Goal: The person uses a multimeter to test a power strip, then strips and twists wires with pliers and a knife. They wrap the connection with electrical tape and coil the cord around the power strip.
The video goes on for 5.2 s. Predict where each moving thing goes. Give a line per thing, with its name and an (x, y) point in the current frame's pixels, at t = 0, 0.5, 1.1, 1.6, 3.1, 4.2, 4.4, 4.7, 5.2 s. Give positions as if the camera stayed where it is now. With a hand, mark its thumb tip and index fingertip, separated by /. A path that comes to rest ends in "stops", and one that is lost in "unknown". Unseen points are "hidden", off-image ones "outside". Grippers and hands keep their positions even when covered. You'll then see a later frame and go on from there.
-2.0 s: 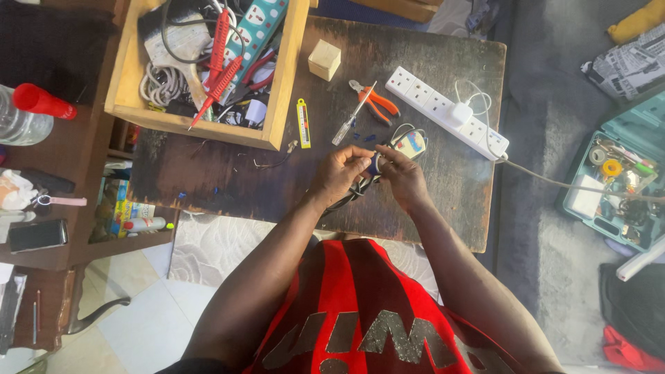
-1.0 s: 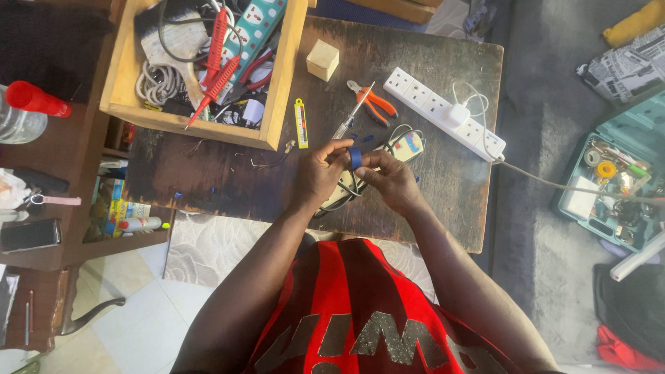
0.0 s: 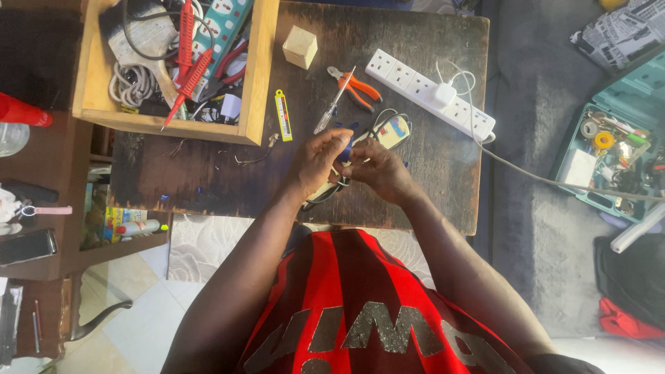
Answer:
roll of blue electrical tape: (345, 150) (353, 147) (351, 145) (351, 152) (351, 145) (351, 142) (350, 142) (353, 147) (355, 141)
left hand: (343, 139)/(351, 133) (356, 159)/(358, 132) (354, 160)/(356, 122) (344, 144)/(352, 154) (348, 132)/(360, 120) (334, 126)/(355, 133) (338, 126)/(355, 133) (345, 131)/(354, 147) (341, 129)/(355, 122)
right hand: (346, 171)/(345, 158) (351, 167)/(345, 153) (358, 162)/(349, 157) (363, 159)/(349, 153) (346, 158)/(352, 147) (365, 146)/(347, 151) (370, 142)/(358, 157) (376, 131)/(360, 153) (370, 134)/(349, 154)

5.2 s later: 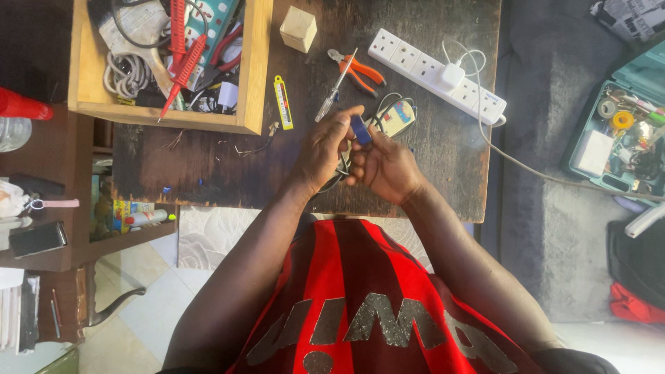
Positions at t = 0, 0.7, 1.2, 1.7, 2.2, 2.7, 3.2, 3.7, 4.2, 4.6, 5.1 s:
left hand: (344, 118)/(360, 110) (362, 131)/(371, 106) (352, 122)/(361, 112) (337, 124)/(344, 118) (354, 137)/(354, 112) (349, 121)/(356, 114) (340, 116)/(351, 113) (357, 130)/(361, 124) (359, 128)/(362, 123) (359, 129)/(362, 124) (365, 135)/(365, 128)
right hand: (376, 123)/(353, 144) (370, 128)/(353, 148) (355, 140)/(347, 153) (350, 142)/(359, 123) (347, 148)/(357, 131) (343, 153)/(353, 145) (344, 154)/(341, 144) (359, 149)/(339, 151) (358, 147)/(340, 144) (359, 147)/(342, 149) (357, 154)/(341, 155)

